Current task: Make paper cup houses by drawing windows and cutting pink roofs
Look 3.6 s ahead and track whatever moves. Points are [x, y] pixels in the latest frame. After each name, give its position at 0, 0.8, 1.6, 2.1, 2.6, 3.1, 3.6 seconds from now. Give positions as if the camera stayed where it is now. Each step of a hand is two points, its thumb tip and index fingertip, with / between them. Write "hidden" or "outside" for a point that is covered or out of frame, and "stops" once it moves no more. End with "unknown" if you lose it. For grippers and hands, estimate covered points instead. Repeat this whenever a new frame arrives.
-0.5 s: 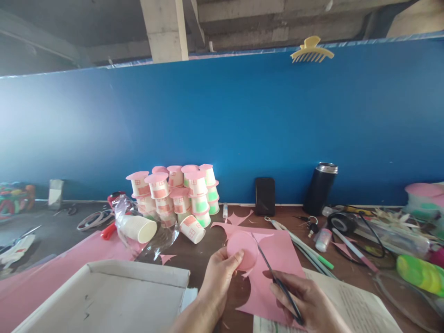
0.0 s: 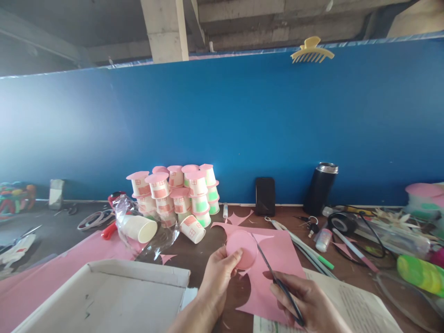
black-handled scissors: [275, 278] [274, 278] [275, 279] [275, 279] [275, 278] [284, 266] [299, 259]
pink paper circle: [241, 250] [240, 248] [242, 250] [241, 250] [240, 249] [238, 242] [233, 246]
left hand: [242, 248]/[241, 259] [241, 246]/[239, 258] [242, 248]/[237, 263] [241, 247]/[238, 260] [240, 247]/[239, 257] [239, 250]/[239, 250] [238, 249]/[236, 248]
right hand: [268, 282]/[259, 275] [265, 285]/[258, 277] [268, 282]/[259, 276] [268, 282]/[259, 276] [267, 282]/[260, 275] [279, 266]/[273, 263] [290, 259]/[286, 255]

